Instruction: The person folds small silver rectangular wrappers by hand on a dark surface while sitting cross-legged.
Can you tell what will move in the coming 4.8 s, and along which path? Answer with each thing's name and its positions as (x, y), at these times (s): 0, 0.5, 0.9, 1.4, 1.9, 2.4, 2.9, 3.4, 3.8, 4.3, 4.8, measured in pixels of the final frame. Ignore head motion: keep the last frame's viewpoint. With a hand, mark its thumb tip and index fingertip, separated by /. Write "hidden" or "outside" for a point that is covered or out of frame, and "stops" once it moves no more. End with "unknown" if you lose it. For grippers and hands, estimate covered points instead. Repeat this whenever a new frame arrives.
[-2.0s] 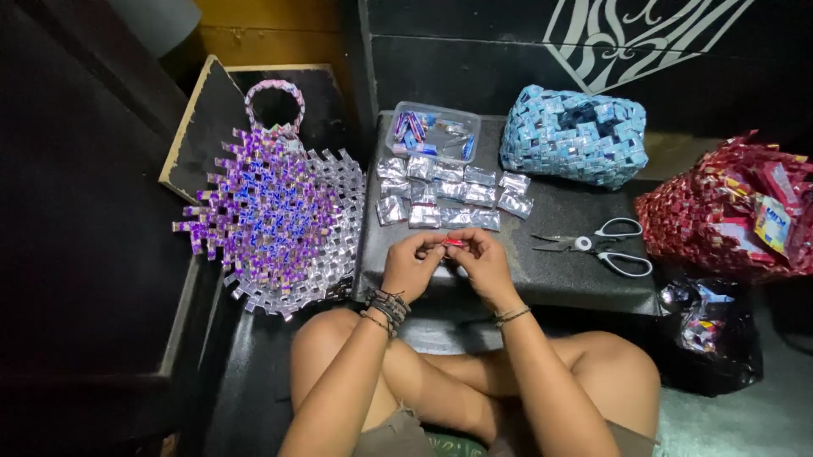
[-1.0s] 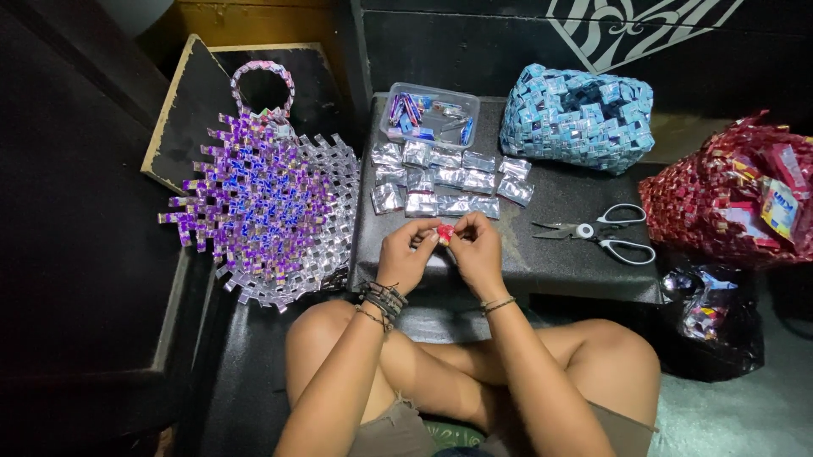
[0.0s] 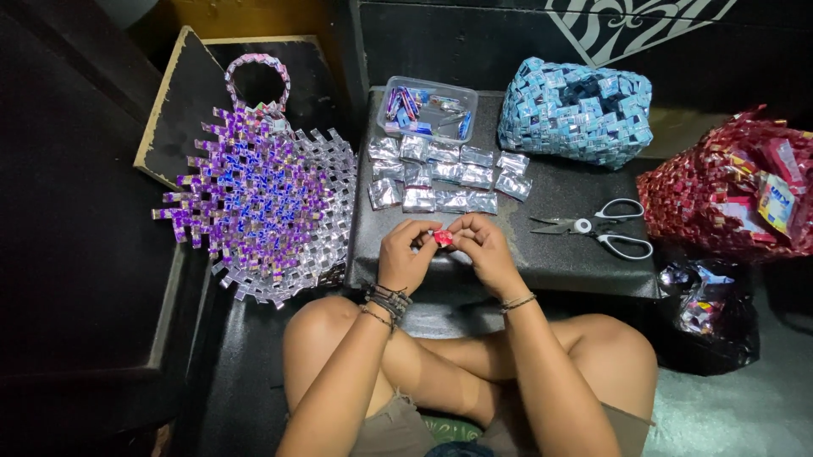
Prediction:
left hand: (436, 241)/(441, 228) (427, 232)/(435, 232) (431, 243)/(437, 234) (422, 233)/(430, 229) (422, 236)/(431, 230) (423, 235)/(421, 231) (423, 231)/(417, 228) (429, 238)/(433, 236) (440, 237)/(437, 238) (437, 237)/(433, 241) (443, 241)/(435, 248)
right hand: (454, 238)/(451, 229) (438, 244)/(443, 242) (443, 234)/(443, 231) (441, 245)/(437, 239) (431, 264)/(441, 260) (434, 243)/(447, 249) (437, 246)/(440, 243) (450, 232)/(452, 239) (444, 238)/(454, 239) (444, 248)/(450, 242) (447, 229)/(455, 237)

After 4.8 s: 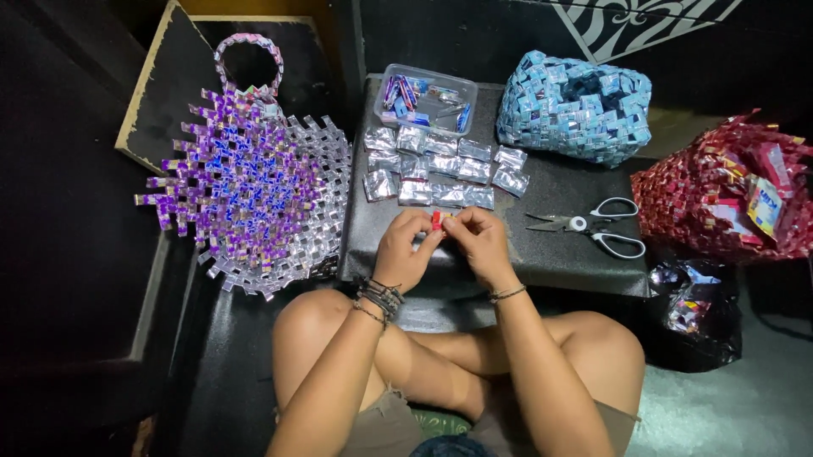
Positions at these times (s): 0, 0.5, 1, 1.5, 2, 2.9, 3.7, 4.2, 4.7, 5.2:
small red and silver foil wrapper: (440, 221) (439, 215) (436, 222) (442, 219) (444, 225) (432, 225) (443, 238) (438, 239) (438, 235) (437, 228)
left hand: (440, 233)/(432, 241) (431, 223)/(431, 230) (429, 219)/(426, 222) (422, 224)/(432, 217) (427, 230)/(436, 223) (428, 228)/(430, 220) (432, 231)/(432, 240) (425, 231)/(431, 240) (425, 230)/(426, 243) (427, 221)/(423, 241)
right hand: (444, 221)/(451, 229) (441, 218)/(443, 218) (443, 221)/(447, 224) (442, 224)/(443, 222) (437, 240)/(445, 227) (436, 231)/(434, 215) (456, 233)/(450, 241) (437, 247)/(444, 240) (453, 233)/(449, 231) (447, 231)/(449, 213)

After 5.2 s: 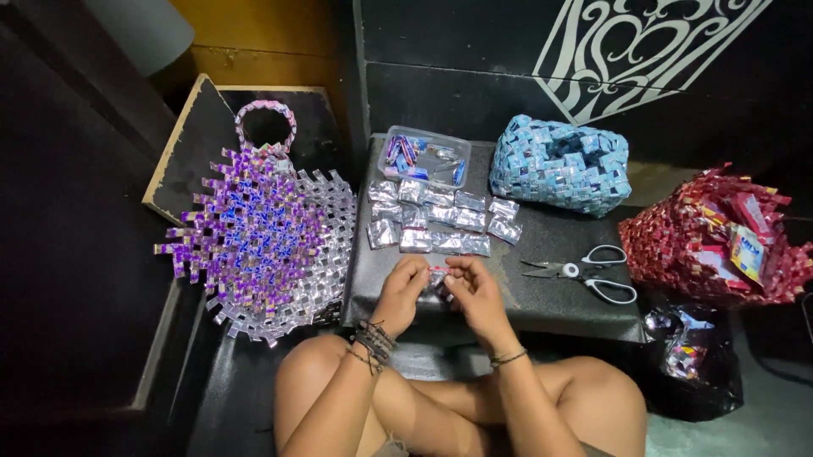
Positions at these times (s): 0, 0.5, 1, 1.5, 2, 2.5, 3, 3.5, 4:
small red and silver foil wrapper: (437, 275) (442, 285) (443, 282) (452, 280) (452, 286) (454, 286) (455, 289) (456, 285) (449, 272)
left hand: (427, 269)/(424, 288) (430, 270)/(431, 285) (437, 269)/(441, 273) (438, 271)/(443, 275) (441, 274)/(446, 285) (440, 276)/(445, 279) (443, 279)/(448, 281) (443, 275)/(450, 283) (437, 275)/(444, 274)
right hand: (446, 278)/(448, 262) (450, 280)/(449, 286) (447, 283)/(448, 275) (462, 269)/(455, 269) (584, 328)/(578, 322) (665, 387)/(624, 395) (660, 400)/(630, 401) (687, 378)/(649, 349) (460, 272)/(456, 271)

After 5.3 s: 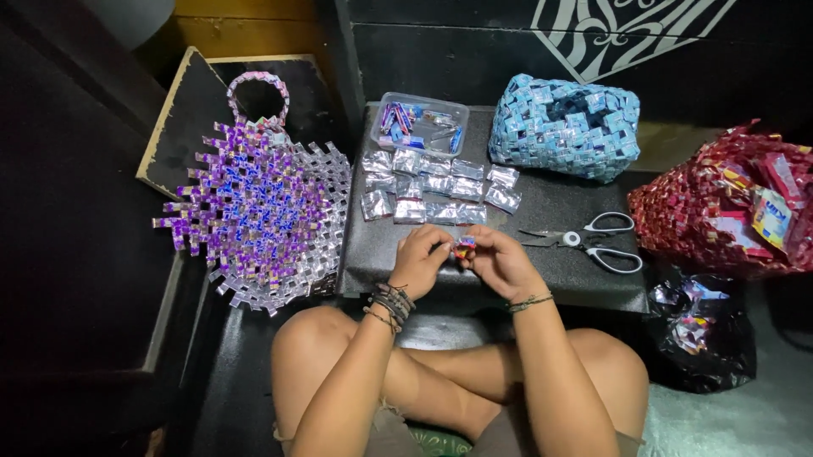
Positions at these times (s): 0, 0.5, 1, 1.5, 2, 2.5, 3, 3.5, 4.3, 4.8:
small red and silver foil wrapper: (464, 249) (453, 252) (444, 246) (445, 252) (446, 247) stops
left hand: (448, 245)/(452, 250) (448, 251)/(445, 245) (438, 243)/(437, 238) (437, 243)/(437, 242) (437, 244)/(436, 241) (435, 242)/(438, 237) (442, 245)/(442, 248) stops
right hand: (476, 235)/(469, 237) (454, 234)/(456, 243) (445, 247)/(450, 245) (457, 239)/(456, 253) (457, 242)/(456, 250) (457, 245)/(457, 250) (454, 247)/(451, 239) (454, 239)/(456, 244) (459, 247)/(460, 252) (453, 247)/(457, 253)

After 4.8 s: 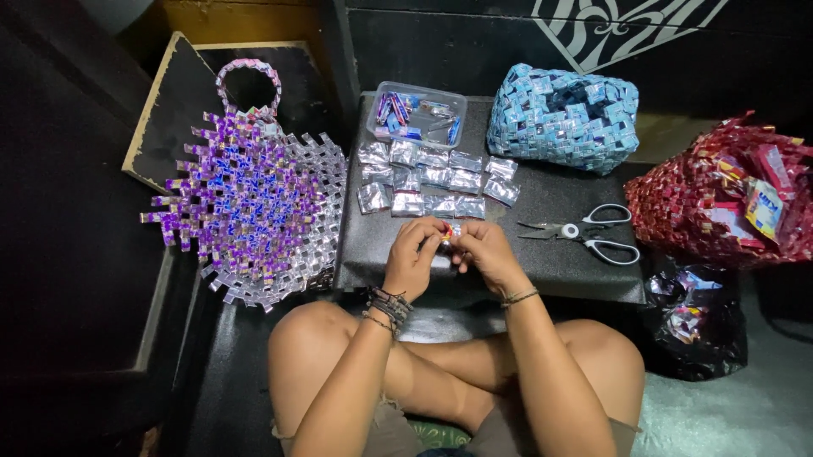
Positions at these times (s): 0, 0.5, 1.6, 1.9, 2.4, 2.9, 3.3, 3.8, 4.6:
left hand: (437, 234)/(441, 242) (435, 231)/(441, 239) (451, 244)/(444, 239) (447, 242)/(440, 239) (448, 241)/(441, 241) (434, 236)/(437, 244) (449, 249)/(440, 247) (424, 229)/(429, 232) (432, 237)/(434, 236)

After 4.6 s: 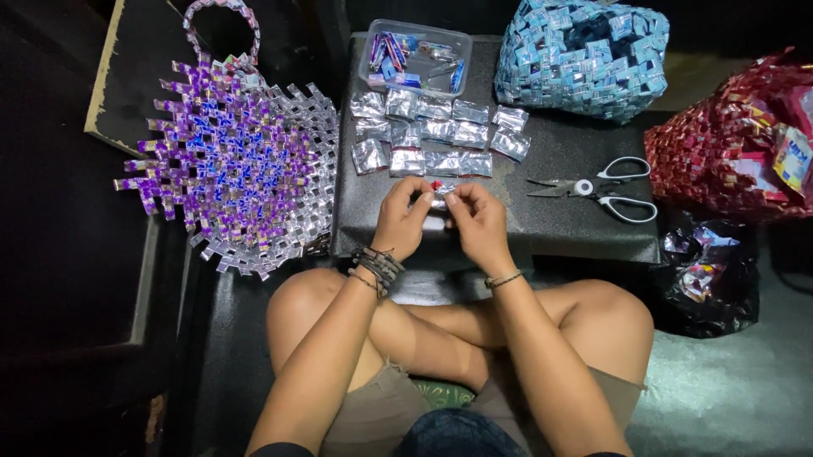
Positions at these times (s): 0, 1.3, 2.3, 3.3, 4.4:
left hand: (429, 195)/(431, 194) (439, 197)/(434, 206) (429, 192)/(432, 207) (435, 211)/(436, 211) (431, 187)/(425, 214)
right hand: (451, 197)/(448, 198) (456, 195)/(454, 204) (450, 200)/(457, 186) (458, 193)/(456, 203) (449, 200)/(450, 215)

